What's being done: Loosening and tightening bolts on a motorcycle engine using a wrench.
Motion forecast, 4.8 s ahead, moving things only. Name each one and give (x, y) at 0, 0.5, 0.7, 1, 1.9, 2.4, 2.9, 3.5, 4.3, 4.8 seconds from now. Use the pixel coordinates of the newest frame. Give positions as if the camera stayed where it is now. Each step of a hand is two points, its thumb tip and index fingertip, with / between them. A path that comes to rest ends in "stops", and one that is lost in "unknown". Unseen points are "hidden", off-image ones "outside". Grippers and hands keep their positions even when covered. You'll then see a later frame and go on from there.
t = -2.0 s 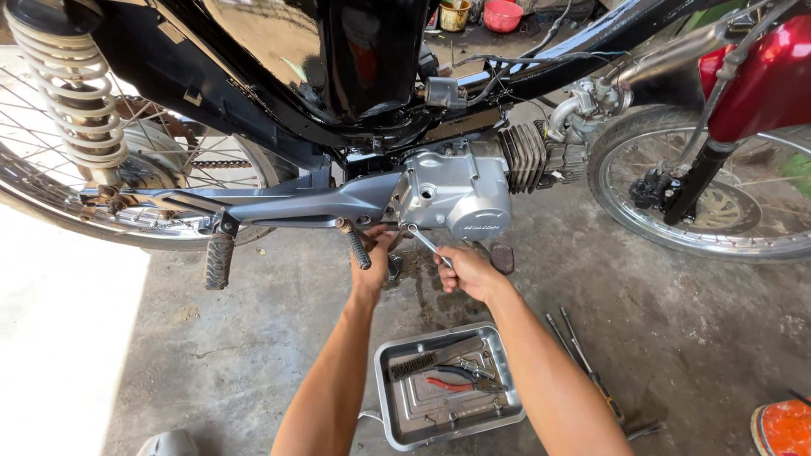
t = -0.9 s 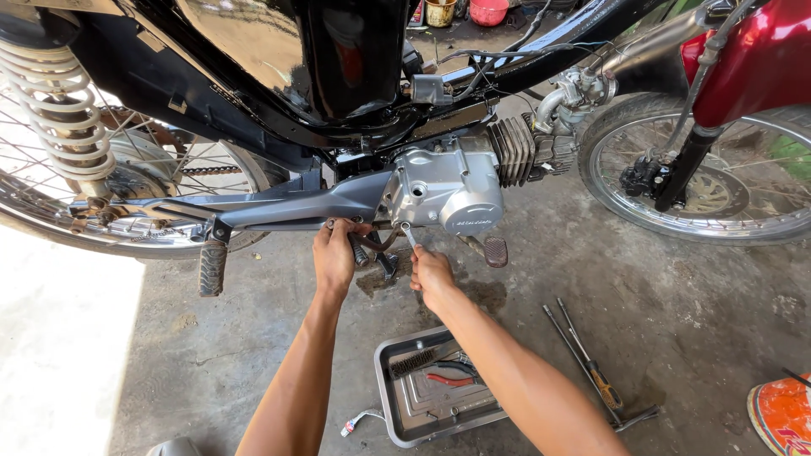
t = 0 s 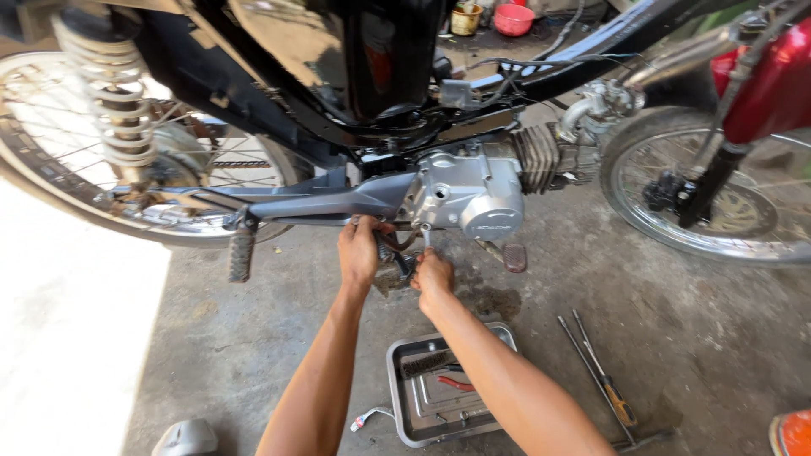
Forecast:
silver ring wrench: (427, 247) (431, 250) (438, 240) (443, 238) (440, 244) (434, 246) (426, 243) (445, 248) (446, 238) (447, 240)
right hand: (431, 247)/(417, 259) (430, 248)/(422, 253) (441, 239)/(434, 248) (444, 237)/(449, 249) (439, 237)/(441, 248) (436, 241)/(431, 251) (429, 242)/(420, 249) (443, 246)/(442, 245) (444, 242)/(455, 255) (446, 246)/(457, 251)

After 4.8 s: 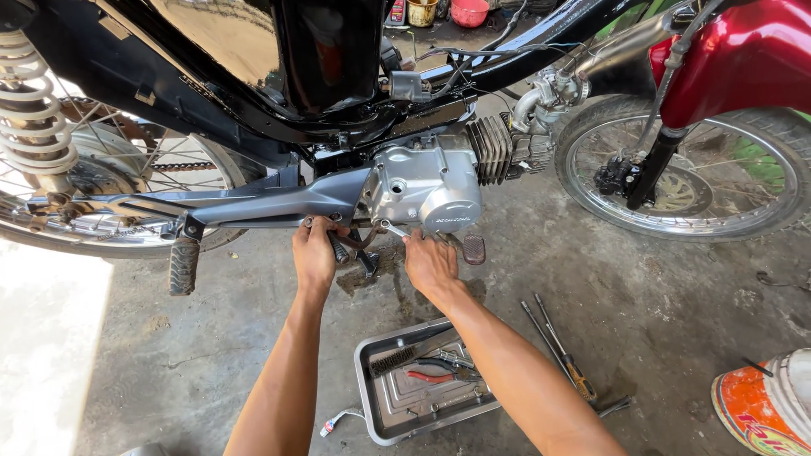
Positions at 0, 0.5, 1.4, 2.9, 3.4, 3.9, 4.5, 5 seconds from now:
right hand: (403, 242)/(416, 246) (397, 238)/(412, 237) (404, 237)/(403, 246) (398, 244)/(391, 255) (395, 245)/(385, 256) stops

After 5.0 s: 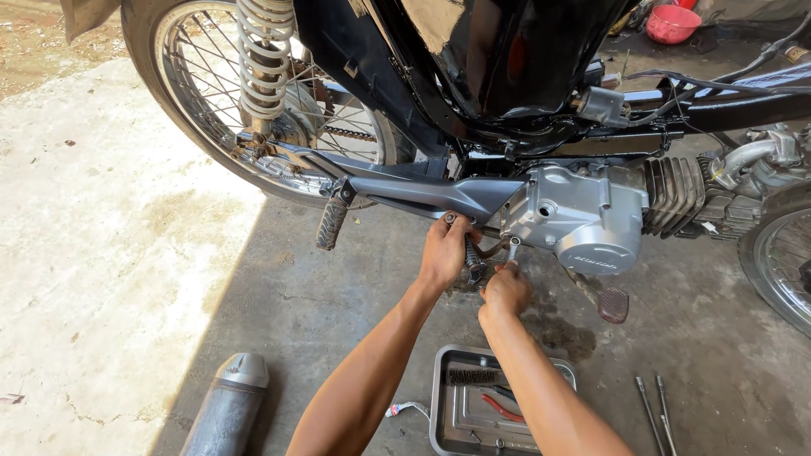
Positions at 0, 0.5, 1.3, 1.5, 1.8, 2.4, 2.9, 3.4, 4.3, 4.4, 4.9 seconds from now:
silver ring wrench: (511, 260) (510, 260) (511, 259) (511, 260) (509, 262) (507, 259) (505, 260) (529, 263) stops
right hand: (513, 264)/(493, 269) (515, 263)/(493, 266) (514, 262)/(493, 265) (516, 262)/(494, 266) (514, 260)/(502, 273) (511, 255)/(500, 270) (507, 256)/(495, 267) (528, 265)/(532, 268) (528, 262)/(530, 279) (524, 265)/(529, 283) (528, 270)/(530, 282)

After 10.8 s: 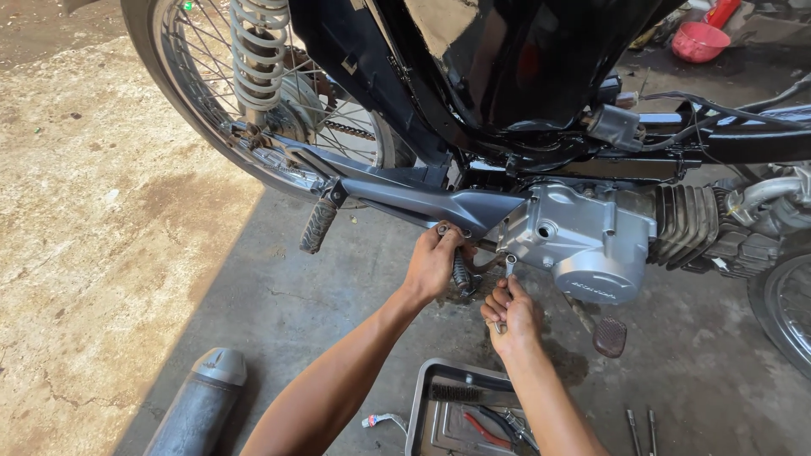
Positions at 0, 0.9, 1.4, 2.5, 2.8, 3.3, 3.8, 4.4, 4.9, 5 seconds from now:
silver ring wrench: (506, 288) (507, 286) (503, 284) (505, 290) (505, 292) (523, 290) (528, 312) (538, 340) stops
right hand: (511, 276)/(502, 283) (511, 276)/(503, 284) (507, 275)/(497, 281) (514, 275)/(500, 284) (510, 280)/(499, 287) (525, 281)/(512, 284) (531, 315)/(522, 319) (541, 344)/(534, 350) stops

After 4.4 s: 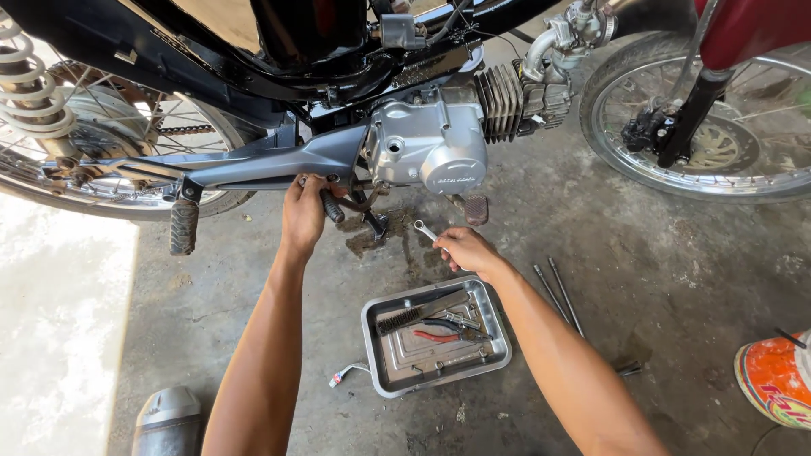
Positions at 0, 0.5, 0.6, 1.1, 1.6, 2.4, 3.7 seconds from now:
silver ring wrench: (436, 239) (438, 244) (437, 243) (404, 199) stops
right hand: (439, 241)/(437, 249) (442, 245)/(439, 252) (439, 244)/(436, 251) (408, 201)/(405, 201) (402, 195)/(404, 202) (398, 198)/(414, 205) (404, 202)/(414, 193)

